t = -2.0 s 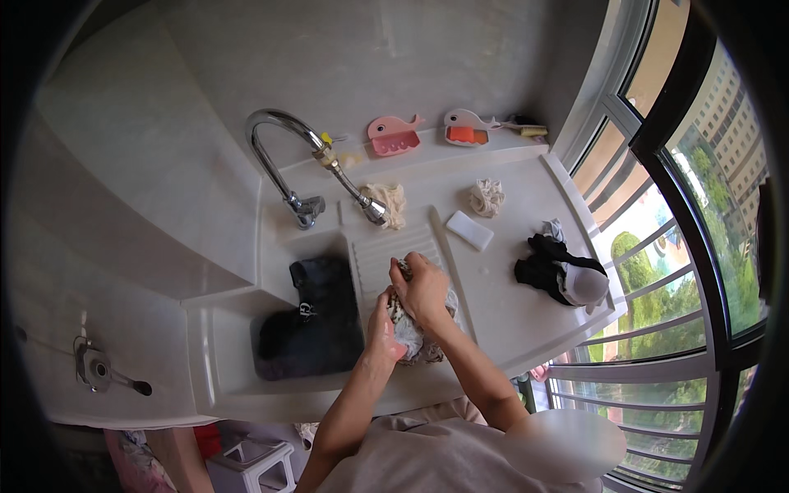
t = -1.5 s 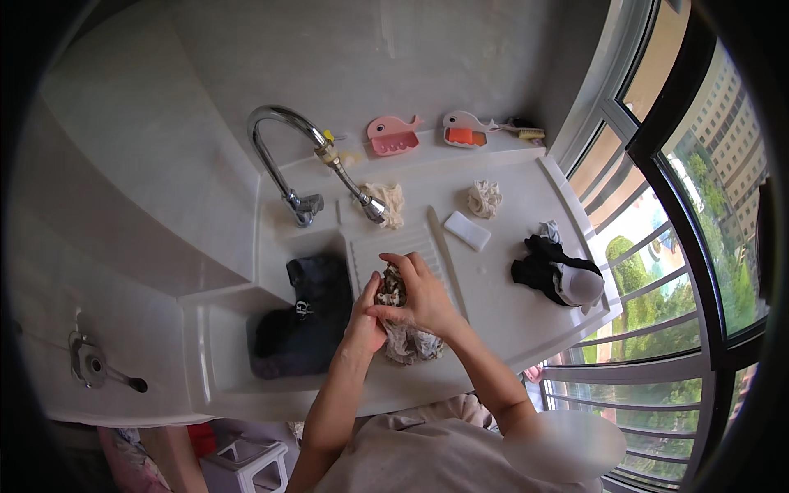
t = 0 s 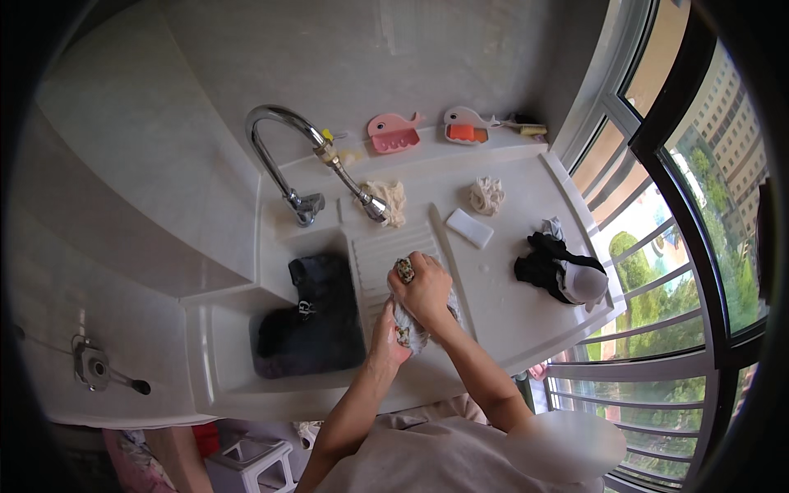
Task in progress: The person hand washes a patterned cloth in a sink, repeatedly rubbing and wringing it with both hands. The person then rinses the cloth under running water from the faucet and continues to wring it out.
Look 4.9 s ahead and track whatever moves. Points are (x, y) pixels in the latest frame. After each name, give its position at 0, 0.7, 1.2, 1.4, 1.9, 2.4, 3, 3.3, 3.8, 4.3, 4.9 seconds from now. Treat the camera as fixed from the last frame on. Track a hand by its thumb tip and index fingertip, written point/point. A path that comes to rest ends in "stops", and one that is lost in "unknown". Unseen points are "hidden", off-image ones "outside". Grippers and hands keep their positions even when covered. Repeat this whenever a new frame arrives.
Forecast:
white cloth with patterned trim: (413, 323) (404, 312) (413, 322) (411, 326) (414, 310) (423, 303) (428, 312) (412, 323) (400, 311) (401, 316) (410, 311)
left hand: (389, 294)/(408, 287) (354, 287)/(378, 278) (377, 280)/(391, 293) (385, 295)/(404, 293) (363, 285)/(402, 282) (380, 295)/(370, 279) (370, 318)/(365, 294) (352, 292)/(350, 277) (382, 278)/(396, 278) (382, 288)/(398, 293) (367, 293)/(386, 286)
right hand: (388, 283)/(402, 276) (390, 294)/(404, 281) (369, 334)/(378, 321) (392, 296)/(404, 287) (444, 257)/(455, 256) (473, 291)/(486, 243) (497, 290)/(502, 265) (468, 330)/(466, 288) (365, 360)/(371, 324) (375, 341)/(381, 317) (423, 257)/(436, 251)

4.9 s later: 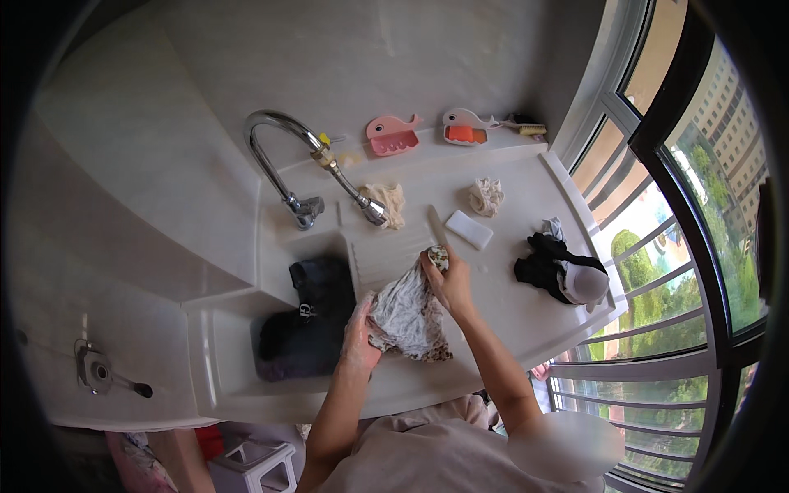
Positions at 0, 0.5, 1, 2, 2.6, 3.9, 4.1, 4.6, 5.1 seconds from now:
white cloth with patterned trim: (409, 313) (387, 310) (406, 330) (389, 315) (399, 324) (431, 300) (418, 296) (422, 294) (405, 322)
left hand: (366, 296)/(385, 289) (377, 291)/(390, 281) (382, 296)/(401, 289) (373, 283)/(385, 278) (379, 291)/(391, 292) (365, 293)/(362, 289) (344, 278)/(344, 276) (370, 310)/(365, 290) (377, 286)/(397, 278)
right hand: (422, 259)/(435, 253) (378, 312)/(379, 286) (385, 296)/(400, 284) (369, 341)/(374, 318) (384, 312)/(400, 298) (506, 290)/(506, 264) (493, 291)/(492, 255) (470, 265)/(479, 257) (387, 276)/(397, 278)

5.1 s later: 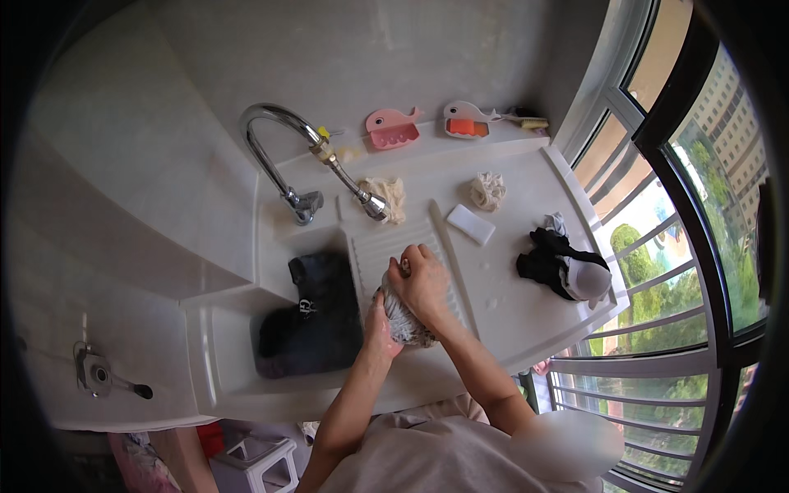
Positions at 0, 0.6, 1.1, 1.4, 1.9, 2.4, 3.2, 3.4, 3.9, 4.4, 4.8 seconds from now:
white cloth with patterned trim: (407, 318) (409, 310) (393, 312) (408, 311) (409, 319) (401, 339) (398, 312) (390, 316) (398, 331) (403, 337) (404, 339)
left hand: (378, 282)/(398, 273) (374, 285)/(390, 286) (346, 297)/(352, 286) (364, 284)/(364, 280) (363, 282)/(373, 294) (377, 292)/(388, 299) (347, 310)/(345, 303) (317, 291)/(329, 284) (367, 288)/(386, 281) (376, 289)/(392, 287) (376, 292)/(390, 288)
right hand: (388, 272)/(399, 273) (361, 323)/(371, 325) (421, 305)/(425, 284) (368, 337)/(362, 313) (359, 333)/(369, 329) (381, 295)/(391, 295) (441, 315)/(434, 284) (441, 285)/(443, 270) (370, 295)/(381, 283) (377, 290)/(388, 287) (373, 292)/(386, 290)

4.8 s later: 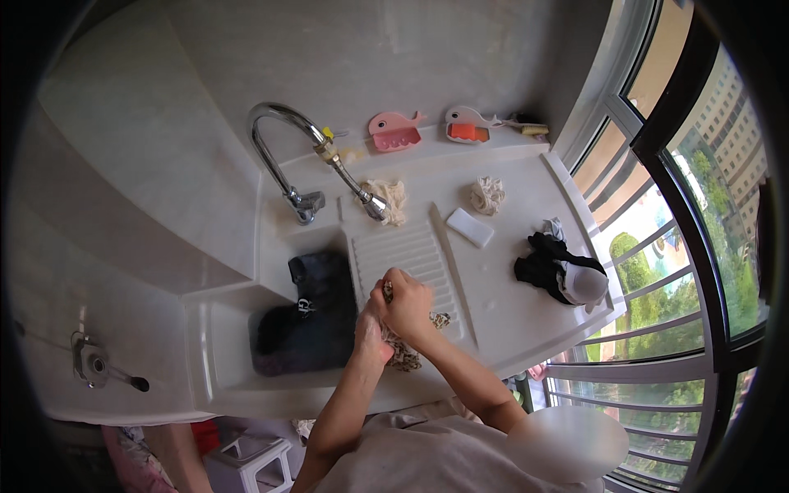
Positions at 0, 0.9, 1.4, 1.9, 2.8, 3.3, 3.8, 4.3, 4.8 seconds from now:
white cloth with patterned trim: (402, 339) (416, 298) (393, 313) (403, 314) (412, 312) (440, 300) (409, 321) (407, 326) (408, 313)
left hand: (376, 292)/(390, 288) (404, 323)/(397, 300) (360, 273)/(382, 269) (371, 284)/(387, 283) (405, 282)/(405, 275) (365, 303)/(376, 288) (380, 288)/(397, 284) (376, 288)/(391, 287) (376, 280)/(392, 279)
right hand: (373, 291)/(386, 290) (423, 270)/(416, 259) (354, 353)/(362, 335) (364, 319)/(374, 308) (408, 301)/(415, 254) (495, 246)/(483, 241) (390, 292)/(403, 269) (379, 301)/(393, 289) (408, 276)/(422, 258)

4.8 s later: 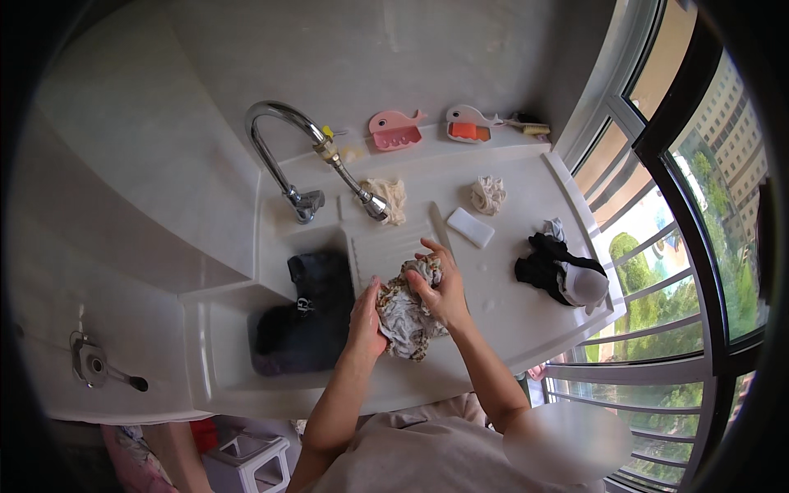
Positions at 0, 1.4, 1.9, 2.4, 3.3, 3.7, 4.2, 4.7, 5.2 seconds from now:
white cloth with patterned trim: (407, 314) (389, 319) (425, 305) (435, 297) (430, 319) (426, 317) (430, 324) (437, 317) (427, 324)
white soap bar: (470, 227) (470, 227) (470, 227) (470, 227) (470, 227) (444, 235) (404, 246) (461, 237) (484, 250)
left hand: (375, 281)/(391, 279) (374, 291)/(387, 294) (419, 313)/(409, 284) (374, 292)/(388, 281) (374, 292)/(399, 293) (379, 292)/(397, 290) (358, 290)/(403, 284) (394, 304)/(420, 300) (376, 293)/(395, 290)
right hand: (407, 277)/(421, 259) (385, 316)/(392, 296) (407, 306)/(413, 273) (485, 229)/(477, 237) (432, 251)/(446, 237) (442, 241)/(441, 213) (383, 276)/(382, 245) (438, 238)/(445, 214) (425, 308)/(413, 284)

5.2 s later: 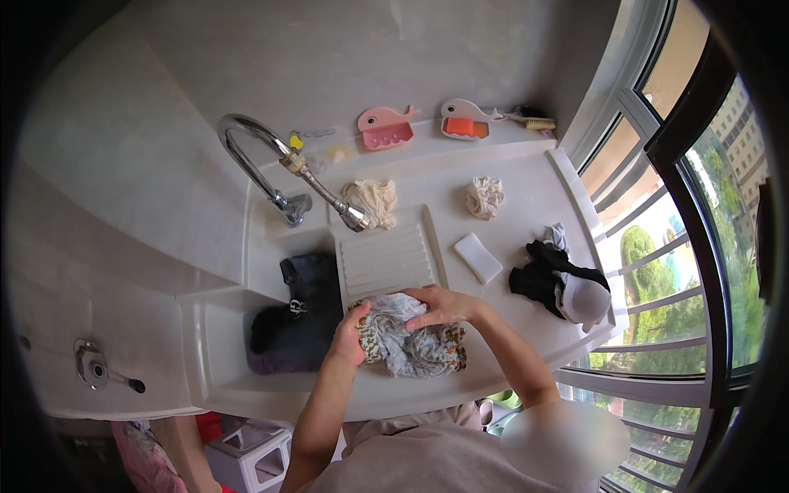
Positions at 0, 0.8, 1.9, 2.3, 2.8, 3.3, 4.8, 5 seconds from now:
white cloth with patterned trim: (413, 335) (429, 341) (405, 331) (408, 334) (427, 345) (398, 333) (405, 340) (415, 339)
left hand: (361, 301)/(382, 297) (378, 290)/(393, 293) (352, 304)/(361, 301) (378, 295)/(397, 292) (374, 296)/(390, 293) (362, 305)/(359, 292) (365, 295)/(382, 295) (404, 326)/(402, 304)
right hand: (411, 319)/(402, 291) (369, 312)/(386, 305) (429, 296)/(432, 281) (393, 284)/(408, 279) (364, 312)/(381, 316) (425, 325)/(430, 308) (384, 313)/(399, 293) (404, 317)/(415, 303)

